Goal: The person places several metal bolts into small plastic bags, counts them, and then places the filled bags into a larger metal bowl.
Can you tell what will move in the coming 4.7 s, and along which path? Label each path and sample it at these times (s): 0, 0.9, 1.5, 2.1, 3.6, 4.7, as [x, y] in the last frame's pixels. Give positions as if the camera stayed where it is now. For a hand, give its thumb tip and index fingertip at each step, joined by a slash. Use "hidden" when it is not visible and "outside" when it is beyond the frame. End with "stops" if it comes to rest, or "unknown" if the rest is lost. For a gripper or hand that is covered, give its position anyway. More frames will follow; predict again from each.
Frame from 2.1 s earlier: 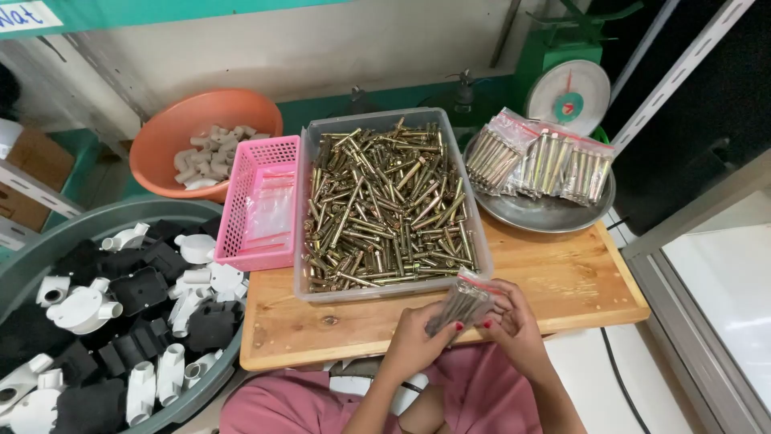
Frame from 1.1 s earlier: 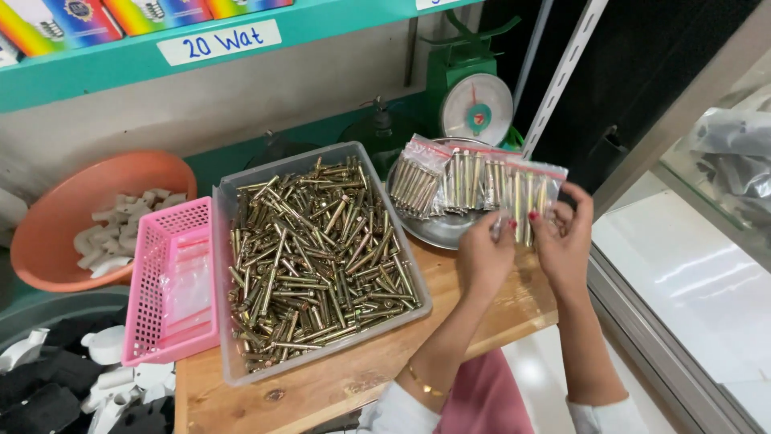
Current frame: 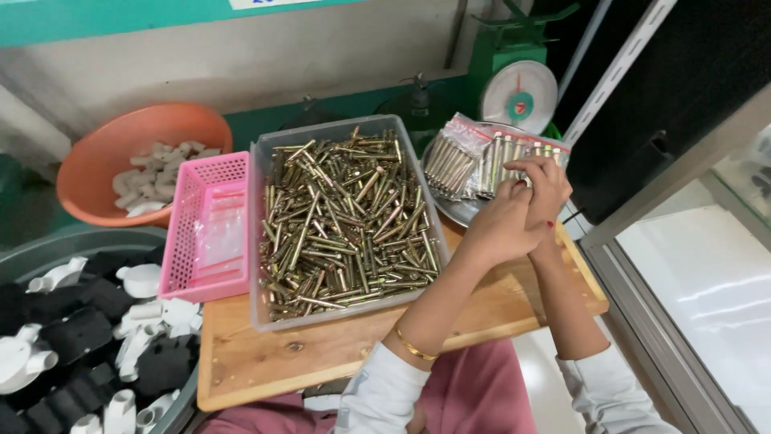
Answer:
small clear zip bag with red seal: hidden [177, 236] [190, 241] [190, 242] [312, 215] [311, 210]
left hand: [544, 225]/[531, 197] [187, 268]/[185, 259] [185, 278]/[178, 253] [186, 277]/[181, 253] [330, 243]/[329, 233] [303, 222]/[303, 207]
right hand: [509, 179]/[502, 167] [189, 268]/[188, 252] [207, 265]/[213, 259] [209, 263]/[210, 260] [326, 236]/[335, 226] [332, 219]/[320, 207]

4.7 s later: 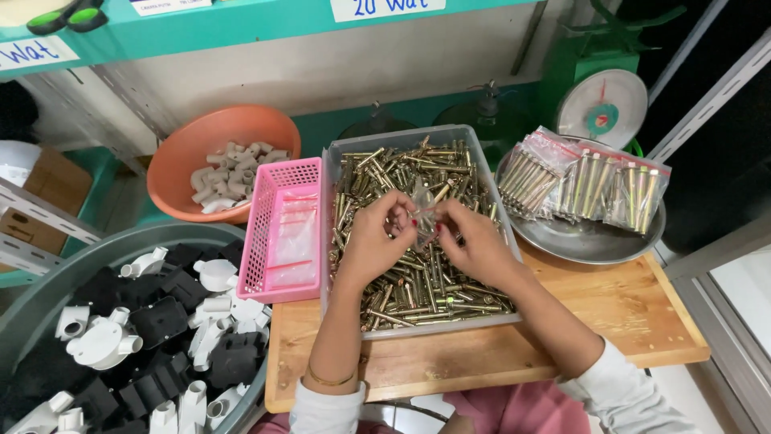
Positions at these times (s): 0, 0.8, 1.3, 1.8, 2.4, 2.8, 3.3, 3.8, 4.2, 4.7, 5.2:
small clear zip bag with red seal: [422, 217] [424, 244] [447, 204] [434, 207] [419, 248] [404, 222] [377, 230] [388, 217] [384, 224] [397, 218] [414, 229]
gold metal bolt: hidden hidden hidden hidden hidden hidden hidden hidden [462, 221] [437, 234] [451, 228]
left hand: [412, 229]/[414, 214] [424, 267]/[446, 209] [394, 205]/[405, 196] [405, 204]/[388, 185] [440, 266]/[445, 225] [433, 238]/[428, 195] [382, 204]/[383, 163] [416, 225]/[415, 180] [415, 223]/[412, 179] [423, 228]/[420, 188] [428, 246]/[429, 211]
right hand: [442, 228]/[432, 215] [429, 261]/[434, 255] [488, 201]/[491, 209] [474, 199]/[475, 207] [441, 267]/[428, 272] [450, 228]/[425, 212] [442, 262]/[422, 252] [438, 262]/[421, 246] [442, 223]/[444, 219] [443, 241]/[434, 233] [461, 221]/[459, 220]

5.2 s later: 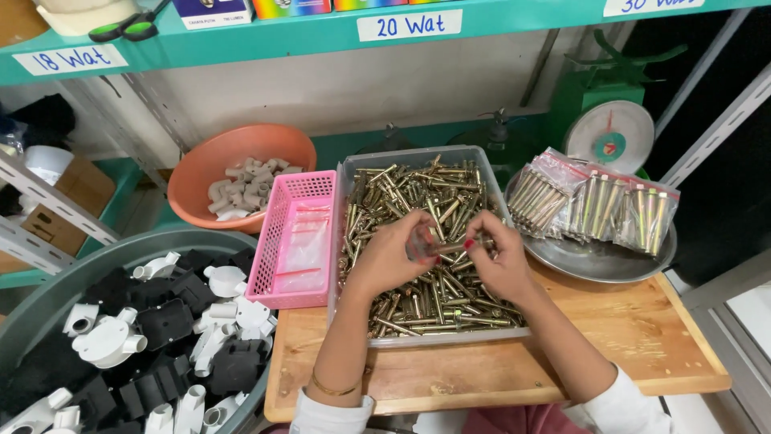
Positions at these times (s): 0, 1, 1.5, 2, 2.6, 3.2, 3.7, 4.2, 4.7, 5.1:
left hand: [433, 262]/[435, 228] [430, 260]/[431, 227] [428, 247]/[428, 214] [423, 245]/[424, 208] [423, 247]/[425, 211] [426, 247]/[428, 215] [427, 248]/[425, 216] [426, 250]/[426, 217] [420, 269]/[425, 221] [424, 277]/[433, 227]
right hand: [465, 239]/[463, 238] [444, 284]/[435, 261] [458, 283]/[438, 270] [460, 279]/[437, 266] [455, 274]/[450, 268] [453, 272]/[446, 261] [464, 219]/[463, 218] [456, 269]/[449, 244] [449, 242]/[450, 249] [441, 255]/[441, 237]

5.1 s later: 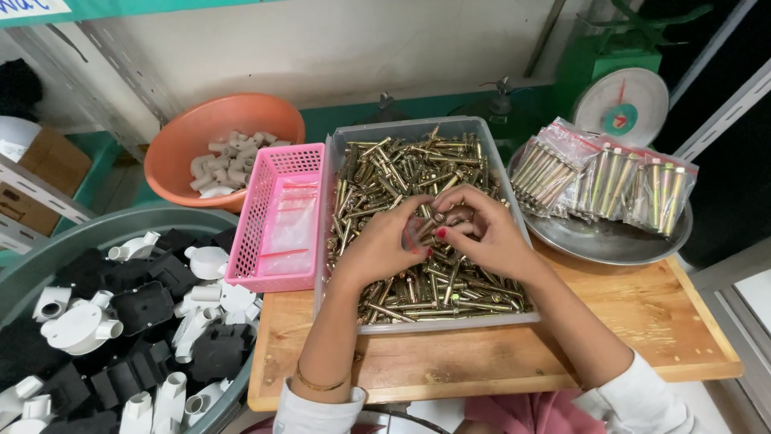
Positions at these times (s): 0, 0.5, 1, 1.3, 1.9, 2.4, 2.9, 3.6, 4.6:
small clear zip bag with red seal: [417, 234] [415, 236] [409, 228] [402, 221] [402, 219] [403, 222] [404, 223] [403, 223] [407, 228]
gold metal bolt: hidden hidden hidden hidden hidden hidden hidden [459, 283] [449, 209]
left hand: [420, 252]/[431, 200] [418, 256]/[429, 199] [407, 250]/[417, 176] [406, 237]/[402, 161] [406, 236]/[400, 158] [406, 237]/[401, 160] [407, 239]/[403, 162] [407, 240]/[403, 160] [409, 244]/[412, 165]
right hand: [439, 229]/[439, 210] [437, 242]/[422, 228] [454, 222]/[439, 215] [463, 249]/[435, 224] [458, 266]/[432, 250] [448, 287]/[428, 261] [449, 267]/[439, 264] [464, 288]/[462, 281] [460, 209]/[447, 209]

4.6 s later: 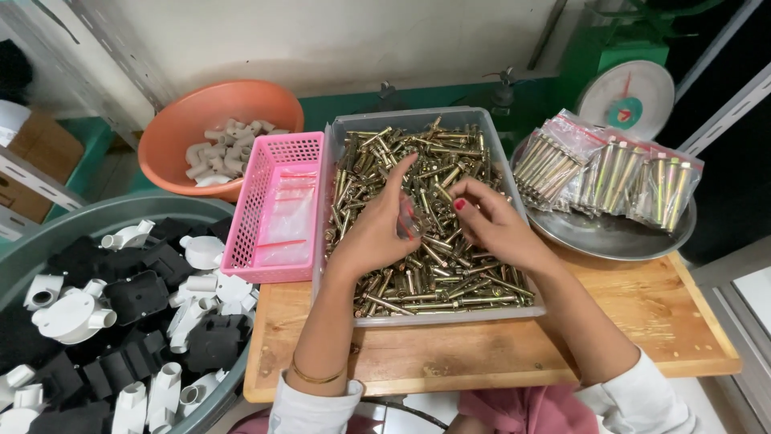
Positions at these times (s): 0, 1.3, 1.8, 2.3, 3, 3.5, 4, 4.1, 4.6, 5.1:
small clear zip bag with red seal: [407, 219] [367, 225] [388, 206] [392, 206] [327, 196] [293, 203] [300, 200] [300, 200] [313, 199] [319, 194]
left hand: [408, 236]/[413, 155] [364, 217]/[341, 116] [393, 219]/[376, 137] [399, 222]/[376, 143] [330, 181]/[272, 135] [304, 189]/[237, 174] [310, 184]/[237, 160] [311, 181]/[238, 158] [327, 188]/[271, 152] [334, 188]/[286, 148]
right hand: [461, 201]/[448, 201] [486, 235]/[463, 221] [473, 233]/[458, 222] [468, 229]/[454, 212] [449, 228]/[437, 201] [431, 282]/[400, 275] [437, 257]/[415, 231] [437, 268]/[406, 253] [405, 276]/[411, 265] [406, 249]/[412, 241]

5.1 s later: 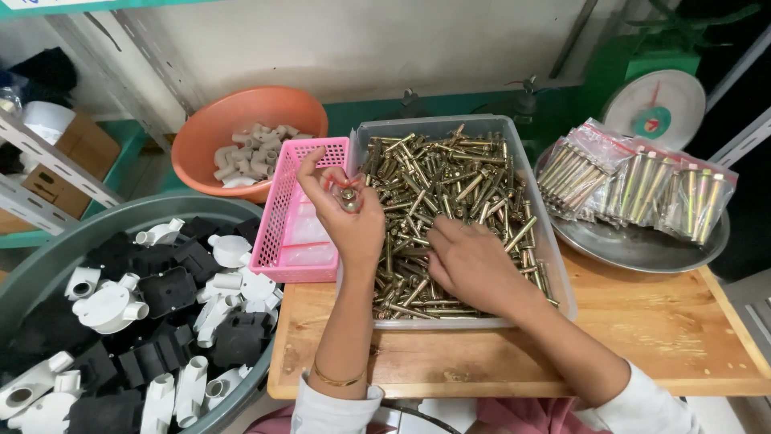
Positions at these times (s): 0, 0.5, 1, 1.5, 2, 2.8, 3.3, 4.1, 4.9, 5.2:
small clear zip bag with red seal: [347, 197] [408, 213] [441, 248] [431, 233] [442, 234] [445, 248] [459, 239] stops
gold metal bolt: hidden [460, 244] [479, 256] [468, 234] [464, 221] hidden hidden hidden hidden hidden
left hand: [361, 192]/[317, 152] [415, 225]/[412, 158] [432, 275]/[452, 212] [426, 258]/[440, 193] [433, 252]/[448, 188] [450, 244]/[467, 184] [478, 270]/[468, 232] [475, 253]/[473, 198] [469, 235]/[469, 220] [462, 235]/[463, 225]
right hand: [429, 252]/[435, 244] [477, 220]/[470, 213] [464, 269]/[446, 264] [473, 240]/[459, 235] [472, 230]/[474, 210] [457, 264]/[441, 209] [458, 247]/[462, 219] [469, 239]/[454, 220] [487, 213]/[484, 215] [486, 229]/[487, 222]

